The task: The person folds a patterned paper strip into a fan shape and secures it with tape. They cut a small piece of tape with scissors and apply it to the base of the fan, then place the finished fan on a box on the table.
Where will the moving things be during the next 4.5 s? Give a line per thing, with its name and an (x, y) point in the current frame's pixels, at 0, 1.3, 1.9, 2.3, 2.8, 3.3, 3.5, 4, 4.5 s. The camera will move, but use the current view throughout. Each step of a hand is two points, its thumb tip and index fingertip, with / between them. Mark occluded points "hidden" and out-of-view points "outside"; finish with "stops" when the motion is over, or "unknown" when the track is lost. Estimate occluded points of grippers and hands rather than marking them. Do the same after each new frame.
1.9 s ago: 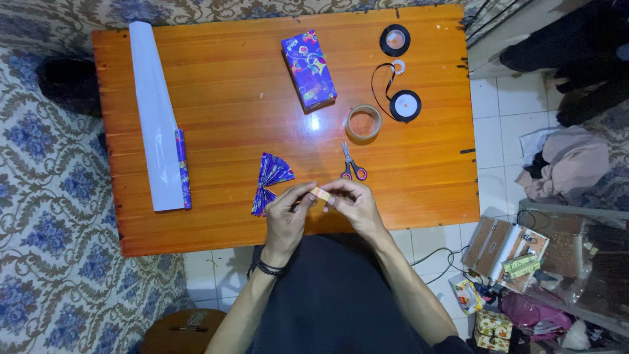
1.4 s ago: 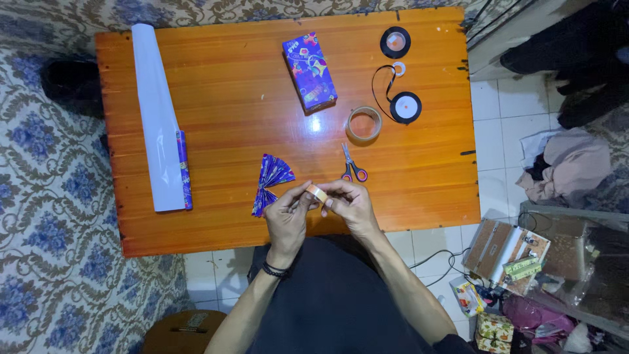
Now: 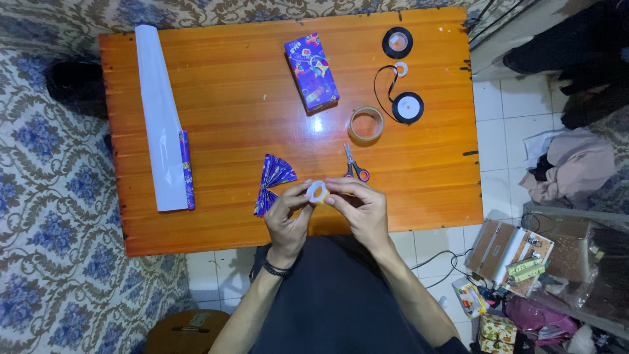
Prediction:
left hand: (314, 201)/(308, 195) (317, 202)/(316, 191) stops

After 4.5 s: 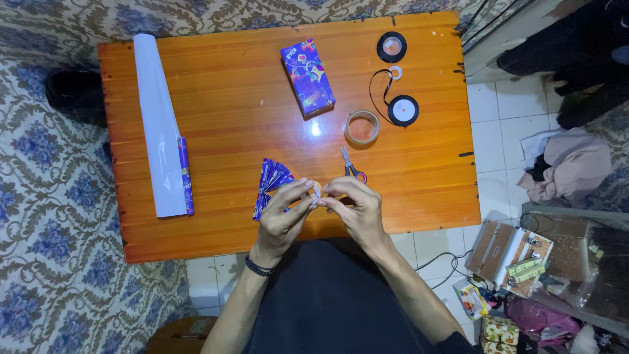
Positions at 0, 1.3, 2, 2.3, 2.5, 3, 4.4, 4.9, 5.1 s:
right hand: (323, 198)/(326, 192) (327, 197)/(327, 191) (329, 197)/(328, 192) (327, 196)/(330, 192) (327, 198)/(331, 193) (326, 199)/(327, 194) (340, 189)/(342, 184) (329, 193)/(328, 188) (330, 193)/(331, 190)

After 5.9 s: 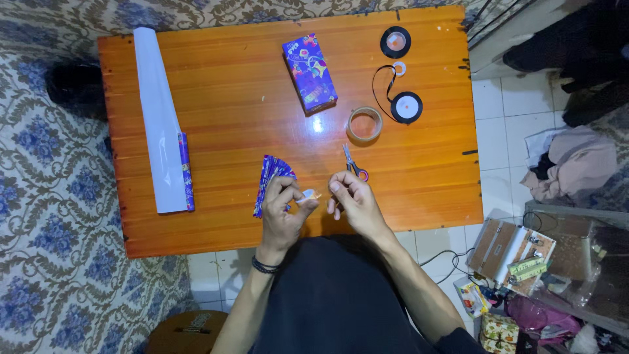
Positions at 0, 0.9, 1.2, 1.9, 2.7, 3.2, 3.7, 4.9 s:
small clear tape roll with white core: (308, 197) (301, 213) (313, 214) (322, 214) stops
scissors with red and black handles: (351, 164) (351, 164) (351, 164) (351, 164) (351, 165) (355, 171) (350, 199) (359, 189)
left hand: (318, 200)/(299, 201) (302, 211)/(307, 205) (318, 217)/(320, 189) (323, 217)/(325, 187) (327, 203)/(319, 174) (325, 205)/(318, 176) (326, 212)/(324, 179) (325, 214)/(321, 179)
right hand: (334, 184)/(329, 188) (324, 191)/(324, 195) (328, 188)/(329, 189) (325, 186)/(328, 184) (350, 180)/(360, 167) (358, 185)/(359, 170) (365, 209)/(353, 204) (371, 200)/(361, 193)

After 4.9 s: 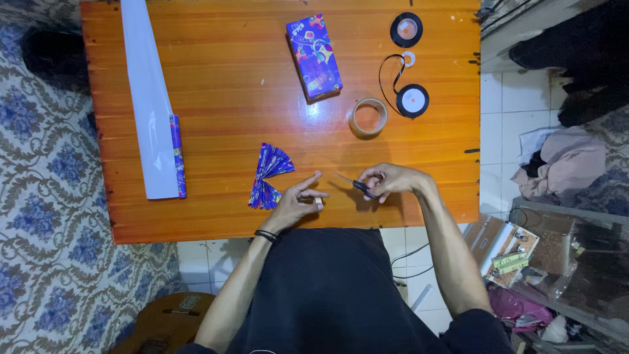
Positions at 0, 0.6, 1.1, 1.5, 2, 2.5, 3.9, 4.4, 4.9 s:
small clear tape roll with white core: (318, 202) (321, 196) (326, 188) (331, 182) (326, 185) hidden (330, 175) stops
scissors with red and black handles: (358, 185) (346, 180) (337, 183) (341, 178) (335, 185) (336, 181) (300, 178) stops
small piece of clear tape: (318, 176) (318, 169) (308, 161) (317, 164) (303, 161) (305, 163) (258, 170) (265, 174) (281, 183)
left hand: (322, 207)/(318, 171) (324, 200)/(317, 167) (324, 186)/(309, 160) (316, 182)/(314, 165) (316, 179)/(303, 159) (316, 183)/(306, 162) (257, 201)/(258, 170) (259, 205)/(263, 169) (250, 188)/(259, 170)
right hand: (368, 196)/(358, 187) (351, 195)/(353, 184) (327, 197)/(332, 185) (333, 191)/(338, 176) (330, 197)/(334, 181) (335, 191)/(337, 179) (304, 191)/(308, 186) (265, 176)/(265, 175) (282, 183)/(282, 187)

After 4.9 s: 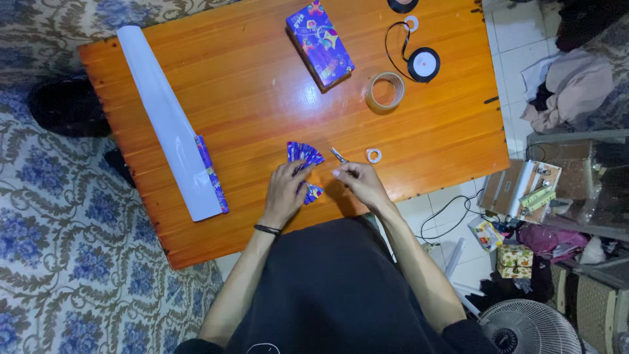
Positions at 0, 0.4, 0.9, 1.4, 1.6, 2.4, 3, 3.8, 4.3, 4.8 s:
pleated purple patterned paper fan: (302, 172) (302, 171) (303, 169) (299, 164) (299, 163) (287, 162) (281, 154) (282, 152) (285, 151) (287, 158)
small piece of clear tape: (333, 173) (342, 171) (335, 154) (324, 147) (323, 140) (296, 122) (290, 122) (270, 116) (275, 124) (280, 128)
left hand: (307, 185)/(312, 165) (315, 189)/(319, 182) (323, 184)/(322, 183) (322, 179)/(320, 177) (323, 178)/(321, 174) (300, 174)/(296, 170) (288, 165)/(285, 163) (284, 164)/(282, 160) (278, 158)/(275, 156) (278, 156)/(274, 155)
right hand: (335, 173)/(335, 177) (343, 176)/(344, 170) (336, 166)/(338, 156) (329, 161)/(326, 149) (328, 155)/(327, 139) (297, 144)/(295, 124) (292, 144)/(290, 125) (273, 138)/(271, 119) (280, 147)/(277, 129) (287, 154)/(282, 134)

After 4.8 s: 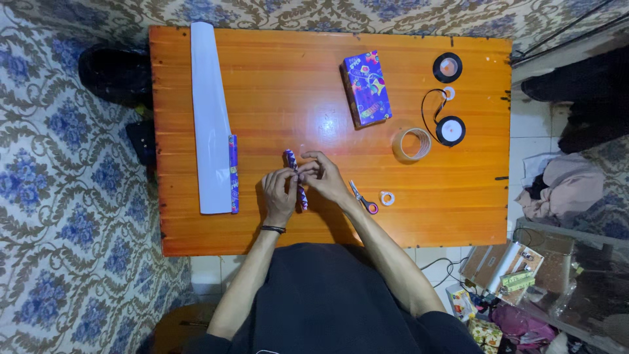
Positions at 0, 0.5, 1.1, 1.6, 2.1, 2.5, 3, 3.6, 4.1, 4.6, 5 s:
pleated purple patterned paper fan: (297, 179) (298, 178) (304, 179) (309, 180) (313, 191) (319, 195) (321, 199) (323, 202) (323, 204) stops
small piece of clear tape: (304, 150) (306, 151) (311, 151) (324, 166) (325, 167) (326, 168) (328, 170) (333, 171) (334, 170) (336, 170) (333, 180)
left hand: (296, 176)/(293, 174) (296, 177)/(293, 172) (300, 176)/(296, 173) (299, 173)/(299, 176) (305, 179)/(305, 180) (312, 186)/(308, 184) (314, 192)/(311, 190) (321, 200)/(317, 192) (322, 198)/(319, 193) (320, 194)/(318, 190) (319, 193)/(316, 188)
right hand: (303, 176)/(303, 156) (303, 176)/(305, 157) (308, 175)/(311, 158) (324, 174)/(322, 177) (317, 191)/(323, 183) (319, 191)/(326, 181) (323, 194)/(334, 181) (327, 194)/(337, 181) stops

